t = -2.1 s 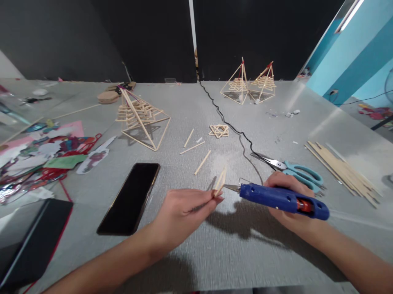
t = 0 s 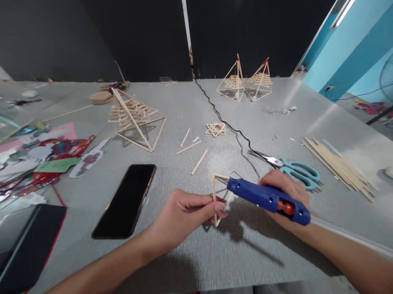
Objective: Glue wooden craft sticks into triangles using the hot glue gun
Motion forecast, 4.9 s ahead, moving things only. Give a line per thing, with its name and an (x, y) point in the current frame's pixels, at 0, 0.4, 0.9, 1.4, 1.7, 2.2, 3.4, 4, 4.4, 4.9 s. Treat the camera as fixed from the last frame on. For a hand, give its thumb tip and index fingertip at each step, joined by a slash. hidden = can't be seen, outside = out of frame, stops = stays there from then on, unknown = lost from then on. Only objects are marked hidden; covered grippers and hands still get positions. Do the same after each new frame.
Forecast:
blue hot glue gun: (265, 198) (267, 198) (268, 199) (264, 199) (283, 190) (280, 194) (277, 179) (278, 179) (279, 180) (280, 185)
left hand: (225, 206)/(228, 216) (227, 207)/(227, 216) (226, 207)/(228, 217) (226, 206)/(228, 217) (225, 201)/(228, 218) (220, 201)/(221, 218) (222, 203)/(219, 222) stops
right hand: (258, 195)/(259, 191) (257, 195)/(259, 191) (258, 194)/(259, 190) (259, 196)/(258, 192) (263, 184)/(269, 183) (264, 187)/(269, 187) (257, 184)/(262, 182) (258, 181)/(264, 181) (257, 181)/(266, 181) (258, 184)/(268, 184)

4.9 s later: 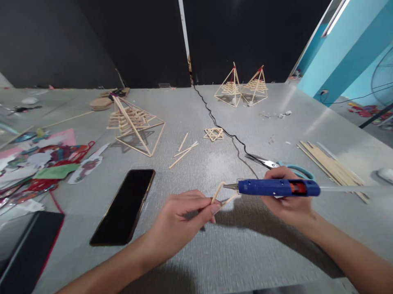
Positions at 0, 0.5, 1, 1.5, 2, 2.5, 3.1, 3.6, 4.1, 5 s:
blue hot glue gun: (276, 188) (271, 193) (285, 164) (264, 178) (262, 183) (261, 186) (262, 182) (262, 182) (260, 185) (255, 175)
wooden stick triangle: (223, 197) (220, 198) (224, 205) (191, 211) (193, 213) (192, 211) (191, 210) (191, 210) (191, 210) (216, 203)
left hand: (217, 204)/(216, 225) (217, 204)/(217, 226) (214, 193)/(215, 214) (216, 199)/(223, 213) (219, 200)/(226, 217) (217, 198)/(226, 216) (215, 199)/(225, 218) (216, 199)/(226, 218) (217, 198)/(224, 216) (219, 196)/(218, 215)
right hand: (254, 187)/(264, 187) (260, 191)/(262, 187) (261, 170)/(269, 178) (250, 182)/(255, 183) (250, 187)/(255, 184) (250, 188)/(254, 185) (249, 186)/(254, 182) (250, 188)/(255, 183) (249, 191)/(253, 187) (239, 187)/(243, 195)

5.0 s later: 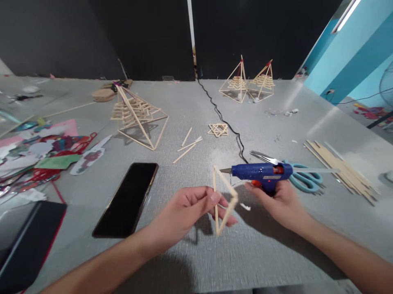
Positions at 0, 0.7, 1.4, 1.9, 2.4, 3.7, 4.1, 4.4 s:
blue hot glue gun: (262, 173) (265, 176) (264, 177) (264, 176) (264, 178) (266, 180) stops
wooden stick triangle: (223, 200) (204, 200) (209, 202) (210, 202) (210, 202) (203, 205) stops
left hand: (227, 193)/(225, 212) (226, 193)/(227, 214) (226, 196)/(228, 216) (228, 196)/(228, 214) (229, 196)/(228, 216) (225, 199)/(222, 222) stops
right hand: (245, 185)/(249, 193) (254, 185)/(256, 194) (255, 184)/(261, 196) (255, 185)/(258, 196) (254, 186)/(260, 195) (256, 186)/(257, 182) stops

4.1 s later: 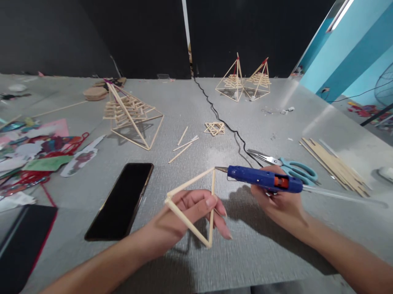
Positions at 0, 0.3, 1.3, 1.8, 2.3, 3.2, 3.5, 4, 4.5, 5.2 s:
blue hot glue gun: (263, 179) (263, 179) (264, 178) (259, 185) (262, 182) (268, 184) (265, 188) (259, 191) (274, 160) (268, 179)
wooden stick triangle: (197, 204) (198, 204) (205, 199) (208, 203) (200, 201) (223, 214) (235, 212) (222, 209) (233, 205) (233, 213)
left hand: (219, 195)/(219, 218) (220, 196)/(218, 219) (223, 194)/(222, 213) (225, 196)/(223, 216) (220, 195)/(221, 215) (219, 198)/(219, 218) (222, 199)/(221, 219) (219, 196)/(220, 216) (222, 202)/(221, 217) (223, 206)/(220, 226)
right hand: (251, 185)/(252, 181) (252, 186)/(252, 182) (254, 182)/(257, 177) (256, 188)/(253, 181) (256, 184)/(257, 177) (256, 182)/(261, 181) (255, 188)/(256, 184) (253, 190)/(250, 184) (257, 165)/(259, 166) (238, 191)/(234, 189)

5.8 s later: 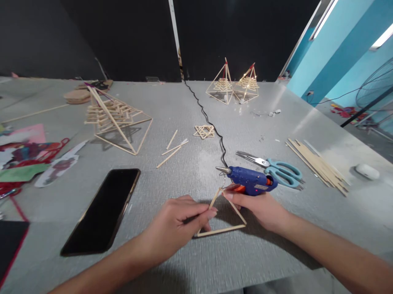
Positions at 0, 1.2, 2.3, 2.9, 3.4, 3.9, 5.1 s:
blue hot glue gun: (251, 180) (249, 179) (270, 154) (257, 169) (259, 168) (259, 169) (262, 175)
wooden stick triangle: (221, 216) (221, 216) (203, 186) (210, 185) (217, 184) (222, 205) (204, 188)
left hand: (212, 210)/(209, 232) (213, 209)/(210, 232) (199, 185)/(196, 192) (212, 194)/(203, 197) (197, 182)/(198, 177) (193, 184)/(202, 194) (206, 204)/(203, 197)
right hand: (222, 193)/(221, 194) (221, 192)/(220, 193) (252, 157)/(253, 164) (231, 184)/(226, 186) (235, 179)/(239, 192) (234, 197)/(242, 204) (243, 170)/(246, 175)

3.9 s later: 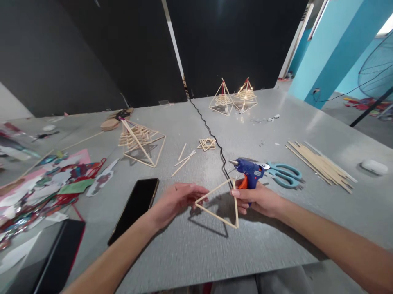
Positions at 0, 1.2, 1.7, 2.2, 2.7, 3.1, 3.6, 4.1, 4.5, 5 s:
blue hot glue gun: (251, 171) (256, 176) (259, 190) (258, 194) (257, 194) stops
wooden stick triangle: (222, 203) (208, 190) (200, 185) (201, 186) (201, 186) (201, 186) (203, 186) (203, 186) (205, 185) (211, 188)
left hand: (199, 186)/(207, 195) (210, 202)/(208, 198) (208, 200)/(212, 204) (208, 202)/(215, 209) (208, 203)/(213, 209) (207, 203)/(210, 209) (208, 203)/(211, 209) (207, 203)/(212, 207) stops
right hand: (231, 194)/(240, 202) (239, 173)/(244, 177) (234, 190)/(241, 185) (238, 192)/(241, 188) (239, 193)/(241, 190) (244, 194)/(243, 191) (245, 194)/(244, 191) (247, 193)/(244, 192) (248, 192)/(245, 191) (248, 196)/(245, 192)

